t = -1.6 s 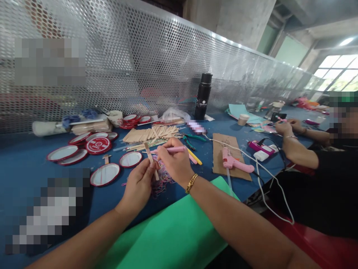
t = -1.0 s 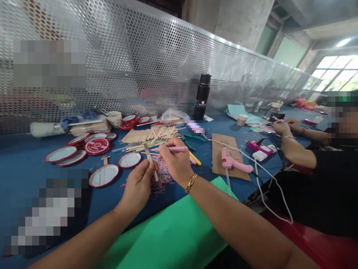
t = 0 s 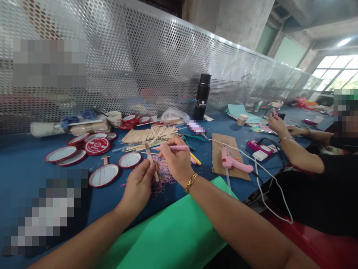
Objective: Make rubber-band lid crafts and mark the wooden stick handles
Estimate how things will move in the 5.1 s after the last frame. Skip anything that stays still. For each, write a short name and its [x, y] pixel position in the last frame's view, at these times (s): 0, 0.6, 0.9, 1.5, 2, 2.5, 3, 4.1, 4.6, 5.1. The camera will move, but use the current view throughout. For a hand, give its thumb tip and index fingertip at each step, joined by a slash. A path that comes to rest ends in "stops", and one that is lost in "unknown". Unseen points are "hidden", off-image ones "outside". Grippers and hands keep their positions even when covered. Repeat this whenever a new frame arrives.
wooden craft stick: [152, 162] [152, 162] [151, 162] [152, 162] [152, 163] [151, 162] [152, 163] [150, 162] [150, 162] [144, 161]
lilac-pink marker: [172, 148] [169, 150] [171, 149] [170, 150] [170, 149] [171, 148] [167, 151] [169, 151] [174, 146] [179, 137]
left hand: [159, 163]/[158, 172] [160, 163]/[159, 173] [158, 163]/[157, 172] [160, 163]/[157, 174] [160, 163]/[156, 174] [159, 163]/[157, 173] [159, 163]/[155, 174] [157, 162]/[155, 173] [157, 162]/[155, 173] [149, 162]/[156, 167]
right hand: [161, 144]/[163, 150] [157, 146]/[162, 153] [159, 145]/[163, 152] [158, 145]/[162, 152] [158, 146]/[162, 152] [159, 145]/[163, 152] [155, 148]/[160, 154] [158, 148]/[161, 153] [163, 143]/[166, 149] [180, 138]/[174, 139]

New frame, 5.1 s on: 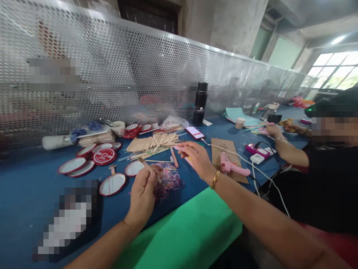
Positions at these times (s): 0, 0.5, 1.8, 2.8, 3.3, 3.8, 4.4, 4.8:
wooden craft stick: [150, 170] [150, 170] [152, 171] [152, 170] [151, 169] [157, 175] [175, 190] [164, 179]
lilac-pink marker: [181, 149] [179, 163] [169, 154] [175, 162] stops
light pink marker: [194, 168] [194, 168] hidden [186, 158] [181, 156] [177, 183] [191, 179] [214, 170]
left hand: [155, 171]/[161, 175] [155, 170]/[161, 176] [157, 172]/[160, 178] [157, 171]/[162, 177] [156, 172]/[161, 175] [169, 177]/[170, 173] [177, 193]/[178, 193] [167, 181]/[168, 182]
right hand: [182, 147]/[176, 148] [185, 166]/[182, 166] [170, 156]/[170, 155] [186, 153]/[186, 155] [186, 158]/[189, 158] [181, 181]/[185, 183] [183, 176]/[179, 189] [201, 172]/[199, 167]

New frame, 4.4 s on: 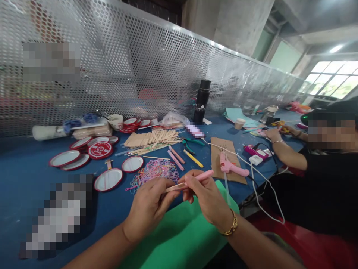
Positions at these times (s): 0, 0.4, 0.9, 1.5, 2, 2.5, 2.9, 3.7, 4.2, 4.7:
wooden craft stick: [175, 188] [163, 176] [163, 171] [161, 174] [167, 178] stops
light pink marker: [199, 178] [219, 173] [201, 164] [188, 149] [183, 168] [195, 169] [190, 178] [190, 175] [186, 178] [186, 177]
left hand: [176, 191]/[177, 191] [167, 178]/[167, 179] [163, 176]/[168, 180] [169, 174]/[170, 177] [175, 179]/[173, 186] [174, 178]/[175, 186] [178, 178]/[175, 188] stops
right hand: [184, 174]/[180, 187] [204, 171]/[202, 166] [186, 172]/[189, 169] [180, 156]/[181, 153] [170, 172]/[176, 168] [192, 162]/[179, 160] [179, 173]/[179, 176] [179, 170]/[179, 176] [177, 174]/[177, 178] [177, 174]/[176, 178]

